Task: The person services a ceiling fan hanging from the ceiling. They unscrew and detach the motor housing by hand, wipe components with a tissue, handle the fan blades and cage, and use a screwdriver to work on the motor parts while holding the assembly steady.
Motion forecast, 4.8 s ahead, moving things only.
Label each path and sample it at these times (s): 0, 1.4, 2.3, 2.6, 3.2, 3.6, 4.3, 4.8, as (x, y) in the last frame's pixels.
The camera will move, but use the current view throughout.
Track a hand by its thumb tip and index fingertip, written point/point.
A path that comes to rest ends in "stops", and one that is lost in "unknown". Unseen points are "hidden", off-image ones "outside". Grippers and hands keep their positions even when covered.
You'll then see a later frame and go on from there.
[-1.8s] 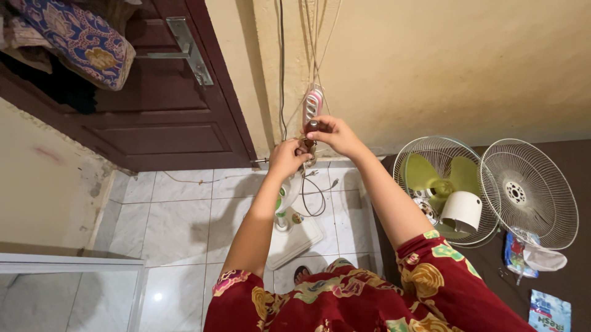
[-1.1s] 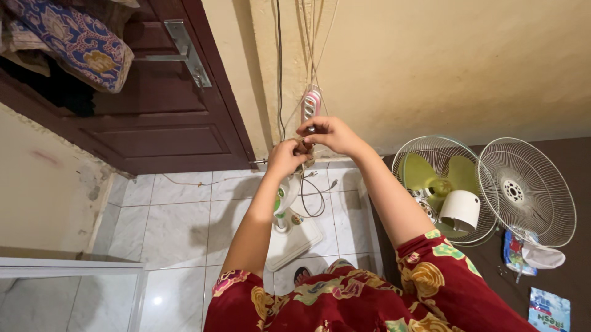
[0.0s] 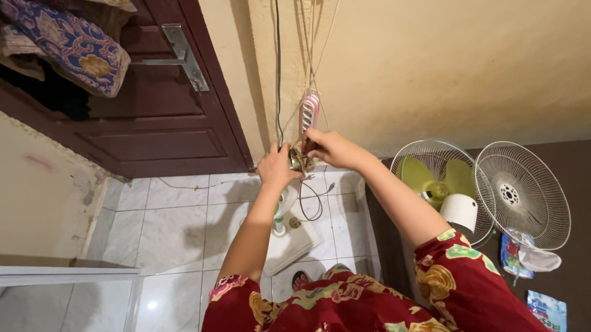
brown-handled screwdriver: (308, 147) hidden (308, 150) (312, 149) (312, 152) (309, 155) (320, 144) (328, 152)
left hand: (302, 179)/(289, 146) (304, 180)/(290, 146) (302, 183)/(291, 148) (301, 185)/(291, 149) (302, 186)/(293, 150) (301, 186)/(294, 151) (300, 181)/(283, 142) (265, 129)/(272, 128)
right hand: (309, 155)/(307, 145) (313, 152)/(312, 149) (303, 157)/(305, 147) (306, 158)/(304, 150) (308, 164)/(305, 158) (305, 163)/(306, 158) (317, 142)/(319, 138) (315, 152)/(314, 149)

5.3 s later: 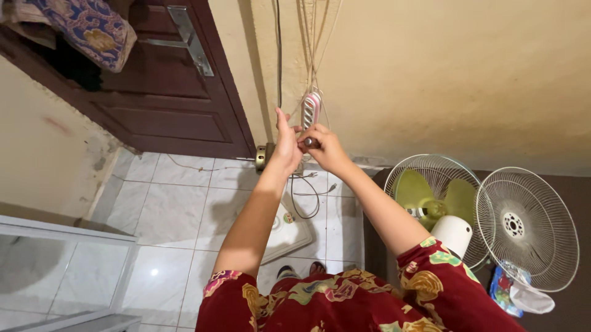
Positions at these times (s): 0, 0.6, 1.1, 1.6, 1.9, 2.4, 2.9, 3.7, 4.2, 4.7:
brown-handled screwdriver: (309, 143) (318, 151) (308, 153) (302, 155) (297, 157) (305, 152) (299, 157) (312, 138) (299, 141) (297, 135)
metal fan motor assembly: (270, 157) (285, 158) stops
left hand: (276, 111)/(290, 114) (295, 172)/(292, 157) (294, 178)/(290, 163) (294, 179)/(287, 164) (294, 179)/(288, 162) (295, 178)/(289, 163) (295, 178)/(287, 161) (295, 176)/(292, 161) stops
right hand: (304, 148)/(303, 141) (305, 150)/(305, 149) (296, 157)/(297, 158) (294, 162)/(294, 160) (295, 163)/(297, 158) (296, 160)/(300, 155) (297, 163)/(302, 158) (308, 136)/(309, 136) (295, 146)/(290, 127) (292, 140)/(295, 130)

